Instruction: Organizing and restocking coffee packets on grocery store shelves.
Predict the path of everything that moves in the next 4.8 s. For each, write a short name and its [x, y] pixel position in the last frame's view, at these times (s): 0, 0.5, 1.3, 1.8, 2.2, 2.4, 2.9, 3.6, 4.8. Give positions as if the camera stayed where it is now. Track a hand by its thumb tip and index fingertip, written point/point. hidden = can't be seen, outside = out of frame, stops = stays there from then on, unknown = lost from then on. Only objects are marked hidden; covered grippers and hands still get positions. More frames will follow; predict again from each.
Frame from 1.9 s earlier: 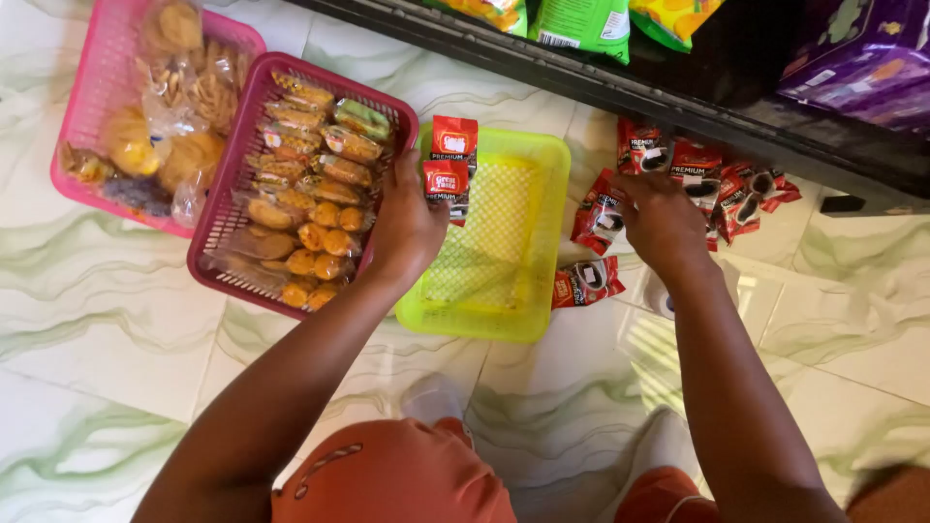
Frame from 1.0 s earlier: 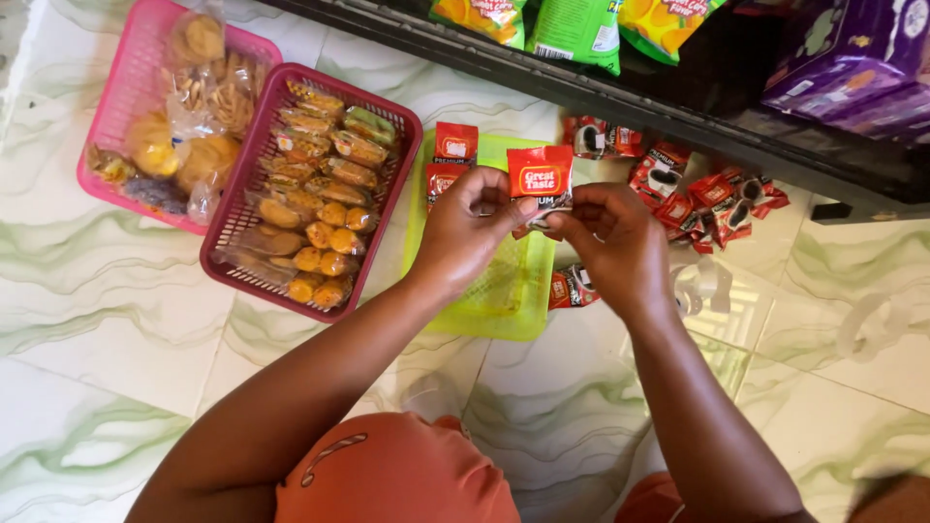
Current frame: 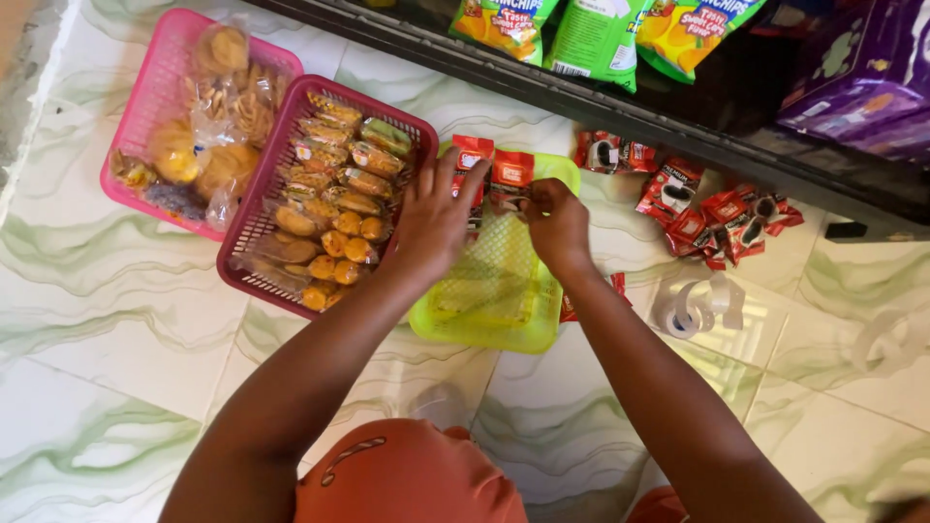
red Great Taste coffee packet: [510, 180] [514, 169] [513, 150] stops
red Great Taste coffee packet: [593, 295] [593, 295] [603, 271] [578, 211] [552, 245] [551, 242] [555, 183] [538, 184] [511, 191]
left hand: [458, 228]/[483, 158] [462, 217]/[478, 158] [539, 244]/[536, 200] [557, 209]/[539, 183] [537, 239]/[527, 223] [539, 229]/[533, 219] [525, 172]/[517, 143] [495, 161]/[513, 154] [496, 213]/[500, 176]
right hand: [522, 202]/[527, 190] [527, 196]/[532, 175] [607, 293]/[605, 256] [580, 235]/[591, 192] [582, 249]/[584, 235] [583, 257]/[582, 244] [562, 247]/[578, 185] [558, 233]/[560, 214] [615, 193]/[625, 183]

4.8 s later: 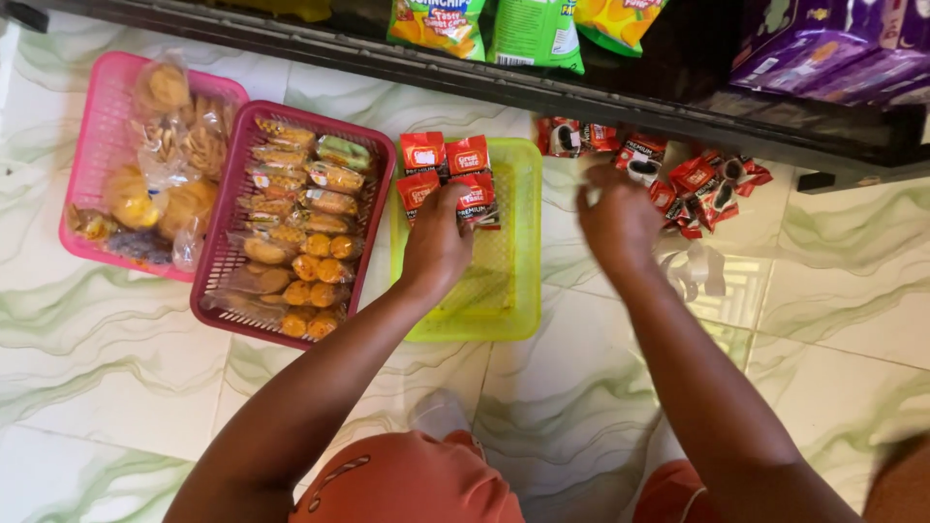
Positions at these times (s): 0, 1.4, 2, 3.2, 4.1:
red Great Taste coffee packet: [641, 157] [506, 159] [512, 193] [429, 236] [424, 241]
left hand: [464, 223]/[463, 186] [497, 193]/[481, 166] [504, 200]/[480, 198] [419, 253]/[404, 236] [422, 243]/[389, 210]
right hand: [583, 188]/[592, 176] [517, 243]/[520, 217] [538, 218]/[545, 201] [456, 262]/[457, 240] [545, 197]/[541, 186]

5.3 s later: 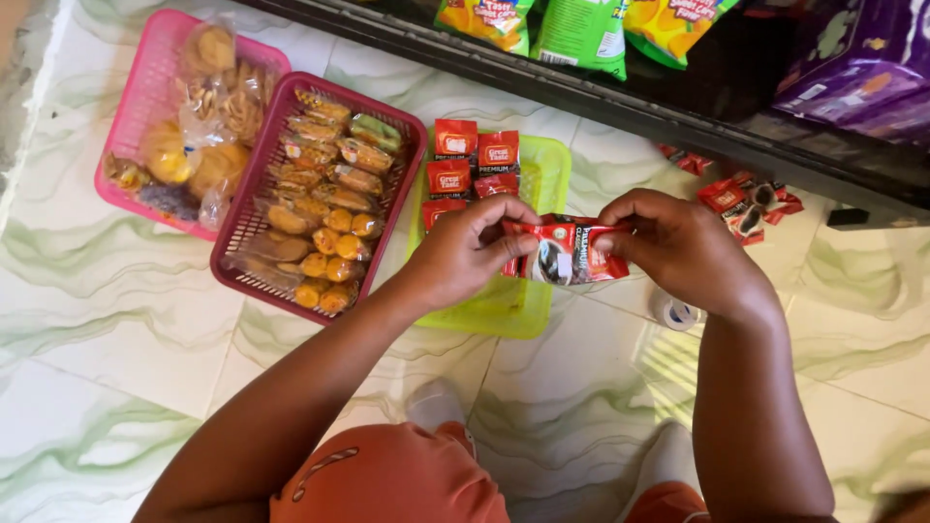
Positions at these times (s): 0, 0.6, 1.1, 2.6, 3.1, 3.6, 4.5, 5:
red Great Taste coffee packet: [498, 154] [498, 154] [498, 154] [498, 154] [526, 151] [534, 146] [540, 136] [540, 136]
red Great Taste coffee packet: [497, 187] [497, 187] [497, 187] [497, 187] [520, 186] [532, 180] [542, 173] [542, 173]
red Great Taste coffee packet: [567, 250] [551, 239] [531, 201] [513, 237] [515, 229] [528, 221] stops
red Great Taste coffee packet: [686, 160] [686, 160] [686, 160] [686, 160] [686, 160] [686, 160] [679, 149] [563, 154]
left hand: [534, 243]/[535, 228] [544, 249]/[525, 229] [521, 219]/[505, 199] [499, 252]/[492, 243] [502, 247]/[491, 236] [520, 240]/[506, 223] [526, 237]/[492, 191] [528, 155]/[520, 136]
right hand: [604, 245]/[601, 228] [594, 209]/[599, 179] [545, 228]/[549, 202] [533, 231]/[548, 201] [538, 179]/[542, 164] [547, 172]/[555, 154] [652, 188]/[679, 148] [576, 220]/[570, 211]

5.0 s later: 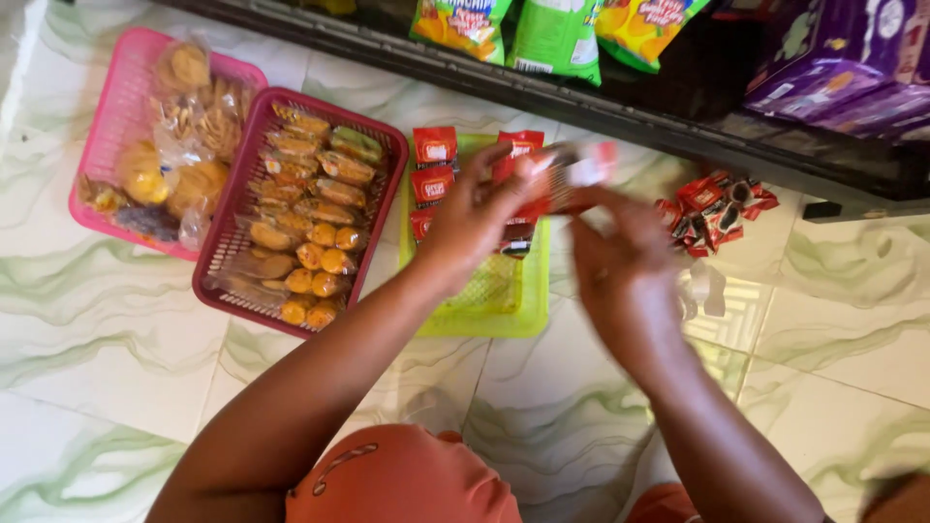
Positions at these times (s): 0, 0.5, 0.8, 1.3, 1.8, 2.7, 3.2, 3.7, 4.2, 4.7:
red Great Taste coffee packet: [559, 171] [548, 234] [538, 248] [563, 205] [553, 190] [484, 159] [483, 166] [486, 173] [507, 158] [507, 158]
left hand: [524, 170]/[516, 151] [525, 202]/[505, 196] [520, 208]/[503, 216] [525, 233]/[514, 202] [492, 200]/[497, 176] [479, 249]/[453, 159] [445, 239]/[459, 174] [444, 243]/[457, 174] [439, 241]/[485, 178] [470, 267]/[485, 177]
right hand: [572, 233]/[566, 224] [588, 220]/[593, 211] [590, 239]/[588, 232] [592, 237]/[604, 192] [582, 220]/[599, 203] [496, 172]/[521, 134] [498, 183]/[509, 143] [496, 192]/[513, 153] [512, 277]/[506, 221] [518, 263]/[515, 220]

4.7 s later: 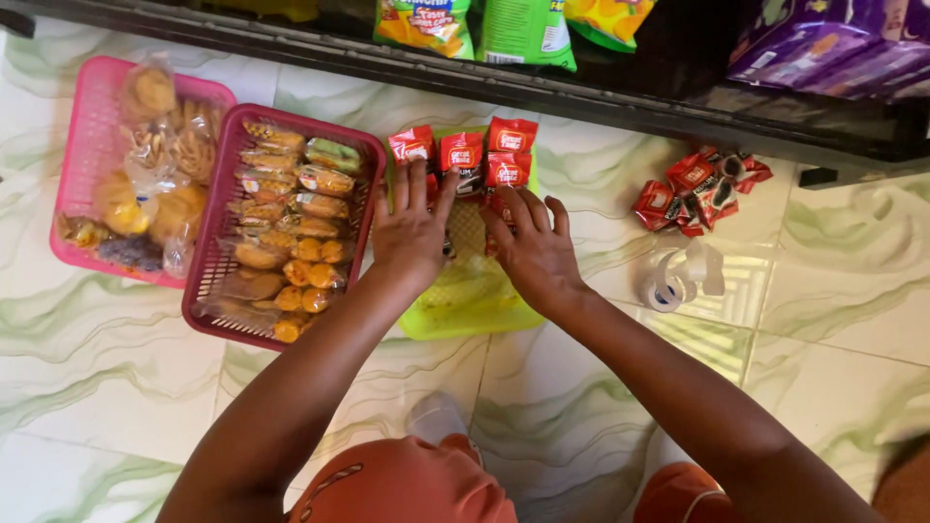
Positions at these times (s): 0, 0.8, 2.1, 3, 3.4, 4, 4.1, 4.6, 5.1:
red Great Taste coffee packet: [654, 203] [551, 182] [508, 193] [490, 162] [484, 167] [500, 149] [497, 152] [474, 150] [470, 174]
left hand: [448, 261]/[452, 168] [503, 197]/[484, 176] [478, 189]/[474, 170] [470, 183]/[456, 141] [453, 186]/[454, 154] [467, 186]/[465, 167] [447, 183]/[450, 169] [469, 189]/[449, 154] [460, 191]/[448, 174]
right hand: [495, 252]/[487, 209] [552, 209]/[564, 159] [556, 205]/[556, 164] [549, 196]/[546, 165] [533, 197]/[547, 179] [559, 183]/[567, 171] [553, 188]/[557, 172] [515, 201]/[535, 184] [524, 195]/[531, 182]

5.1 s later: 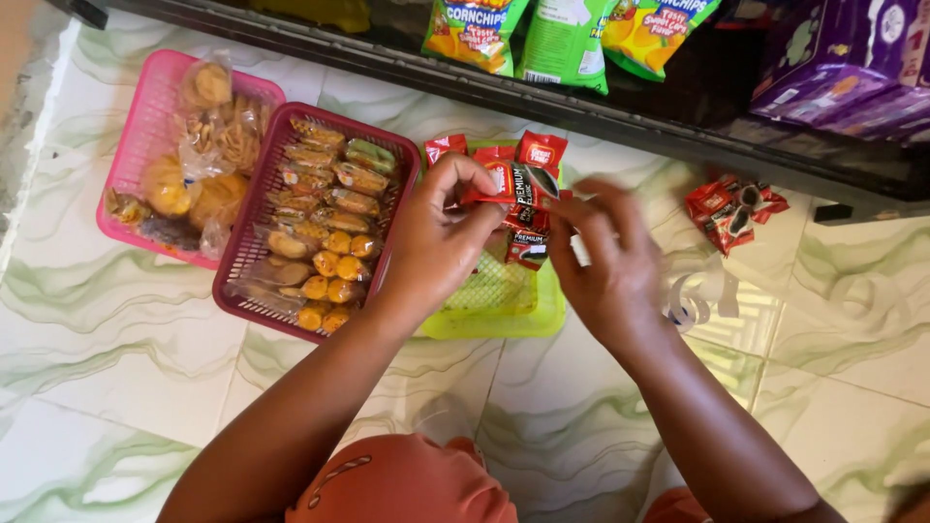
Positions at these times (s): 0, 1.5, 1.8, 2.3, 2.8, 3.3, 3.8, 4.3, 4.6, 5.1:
red Great Taste coffee packet: hidden [467, 268] [449, 246] [459, 262] [464, 253] hidden hidden hidden hidden hidden
red Great Taste coffee packet: [516, 192] [489, 215] [490, 215] [493, 213] [497, 213] [497, 213] hidden hidden hidden hidden
red Great Taste coffee packet: [708, 199] [708, 199] [708, 199] [708, 199] [661, 193] [619, 187] [553, 245] [536, 192] [527, 184] [523, 185]
left hand: [498, 208]/[488, 191] [475, 291]/[452, 227] [465, 281]/[470, 251] [465, 282]/[469, 260] [463, 266]/[488, 234] [526, 251]/[497, 200] [529, 238]/[524, 218] [502, 198]/[489, 145] [518, 228]/[503, 151] [482, 203]/[498, 192]
right hand: [561, 216]/[569, 204] [498, 240]/[511, 191] [496, 229]/[499, 192] [504, 227]/[509, 182] [656, 218]/[687, 191] [616, 204]/[619, 193] [575, 238]/[568, 214] [576, 220]/[574, 191] [563, 228]/[560, 192] [550, 232]/[569, 216]

